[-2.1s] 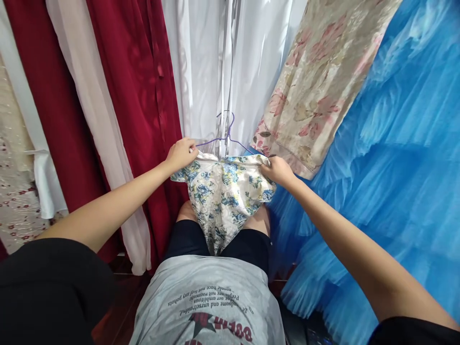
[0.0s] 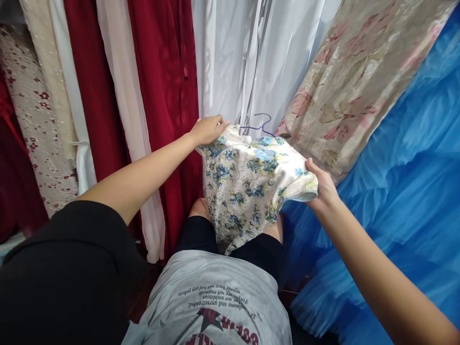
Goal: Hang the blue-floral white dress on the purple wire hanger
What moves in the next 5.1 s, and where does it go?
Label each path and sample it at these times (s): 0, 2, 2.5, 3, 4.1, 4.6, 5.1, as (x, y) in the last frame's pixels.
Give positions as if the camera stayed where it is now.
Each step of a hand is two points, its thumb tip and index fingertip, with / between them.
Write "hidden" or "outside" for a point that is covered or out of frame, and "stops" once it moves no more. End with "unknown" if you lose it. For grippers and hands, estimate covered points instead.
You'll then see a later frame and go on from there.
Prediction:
blue-floral white dress: (244, 185) (223, 197) (225, 198) (228, 192) (222, 190) (218, 186) (217, 189)
purple wire hanger: (259, 132) (237, 142) stops
right hand: (303, 155)/(283, 158) (228, 200)/(232, 206) (231, 194)/(233, 204) (233, 195)/(233, 203) (227, 201)/(226, 207) (237, 183)/(235, 192) (238, 150)/(239, 153)

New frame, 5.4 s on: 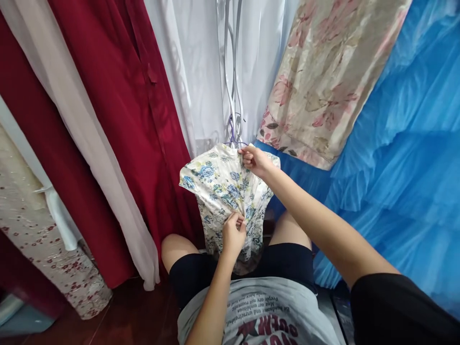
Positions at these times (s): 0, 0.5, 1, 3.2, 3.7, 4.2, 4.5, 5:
blue-floral white dress: (229, 199) (244, 197) (231, 184) (304, 265) (264, 196) (240, 201) (240, 193) (246, 194)
left hand: (244, 221)/(246, 222) (240, 161)/(243, 154) (174, 145)/(177, 147) (297, 268)/(300, 259) (232, 202)/(230, 208) unknown
right hand: (242, 147)/(243, 150) (247, 158)/(246, 165) (238, 182)/(243, 187) (313, 261)/(313, 267) (285, 152)/(284, 154) (258, 150)/(255, 155) (263, 148)/(256, 150) (281, 147)/(286, 155)

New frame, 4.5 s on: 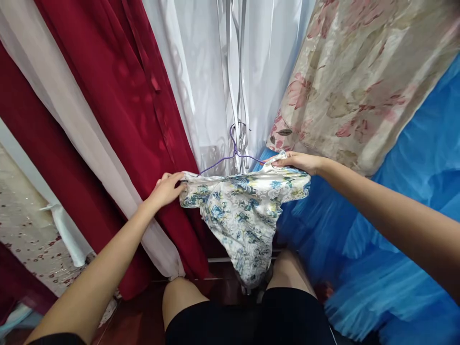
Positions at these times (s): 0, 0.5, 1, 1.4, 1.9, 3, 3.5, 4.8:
blue-floral white dress: (243, 216) (250, 219) (214, 268) (213, 276) (244, 221) (241, 226) (244, 216) (256, 215)
purple wire hanger: (234, 163) (234, 163) (193, 216) (201, 227) (269, 144) (254, 165) stops
left hand: (189, 186)/(189, 180) (204, 172)/(196, 168) (201, 190)/(202, 186) (256, 216)/(260, 186) (187, 187)/(214, 191) (229, 242)/(219, 232) (246, 248)/(239, 239) (247, 194)/(247, 182)
right hand: (271, 166)/(263, 165) (294, 166)/(300, 174) (258, 288)/(231, 259) (260, 225)/(257, 193) (298, 186)/(304, 167) (249, 243)/(250, 254) (255, 248)/(253, 257) (260, 174)/(255, 183)

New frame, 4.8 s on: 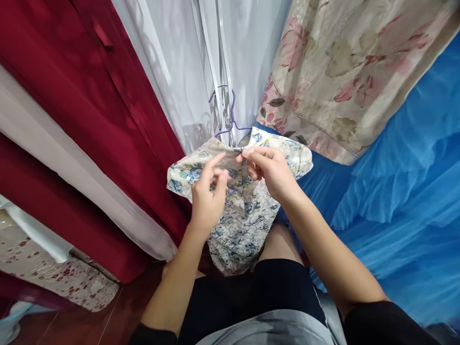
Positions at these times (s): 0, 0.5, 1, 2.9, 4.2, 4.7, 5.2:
blue-floral white dress: (240, 199) (237, 185) (256, 200) (254, 248) (244, 203) (247, 202) (235, 207)
left hand: (230, 176)/(230, 162) (163, 137)/(169, 145) (205, 205)/(207, 208) (196, 223)/(199, 225) (196, 150)/(194, 145) (177, 162)/(186, 166) (174, 185)/(178, 182)
right hand: (244, 152)/(238, 163) (242, 181)/(240, 193) (271, 199)/(265, 201) (291, 234)/(302, 235) (299, 156)/(294, 153) unknown

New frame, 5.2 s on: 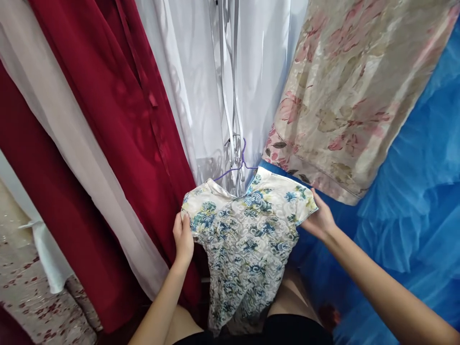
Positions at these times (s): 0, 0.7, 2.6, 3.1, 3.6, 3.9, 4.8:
blue-floral white dress: (244, 240) (255, 223) (233, 244) stops
purple wire hanger: (243, 172) (251, 152) (237, 181) stops
left hand: (188, 212)/(191, 209) (195, 185)/(181, 160) (212, 267)/(214, 253) (227, 272)/(224, 253) (223, 270)/(220, 255) (223, 270)/(220, 256) (215, 259)/(211, 258)
right hand: (308, 187)/(281, 193) (321, 175)/(299, 178) (255, 271)/(255, 268) (248, 252)/(251, 257) (257, 252)/(258, 260) (260, 250)/(260, 258) (259, 259)/(256, 264)

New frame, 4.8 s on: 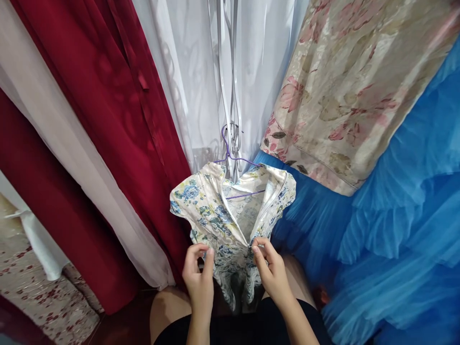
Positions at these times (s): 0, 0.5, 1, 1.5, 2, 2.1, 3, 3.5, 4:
blue-floral white dress: (230, 235) (232, 231) (230, 229) (230, 227) (229, 225) (228, 226) (238, 235) (237, 227) (238, 228)
left hand: (211, 249)/(207, 248) (249, 253)/(248, 256) (246, 262)/(247, 263) (247, 264)/(247, 266) (247, 266)/(247, 268) (247, 266)/(246, 268) (232, 215)/(235, 209) (231, 171)/(236, 172) (231, 168)/(233, 171)
right hand: (254, 248)/(252, 253) (255, 252)/(251, 255) (253, 233)/(251, 236) (245, 204)/(245, 206) (240, 183)/(238, 184) (239, 180)/(237, 181) (247, 169)/(244, 171) (241, 177)/(236, 175) (242, 177)/(235, 175)

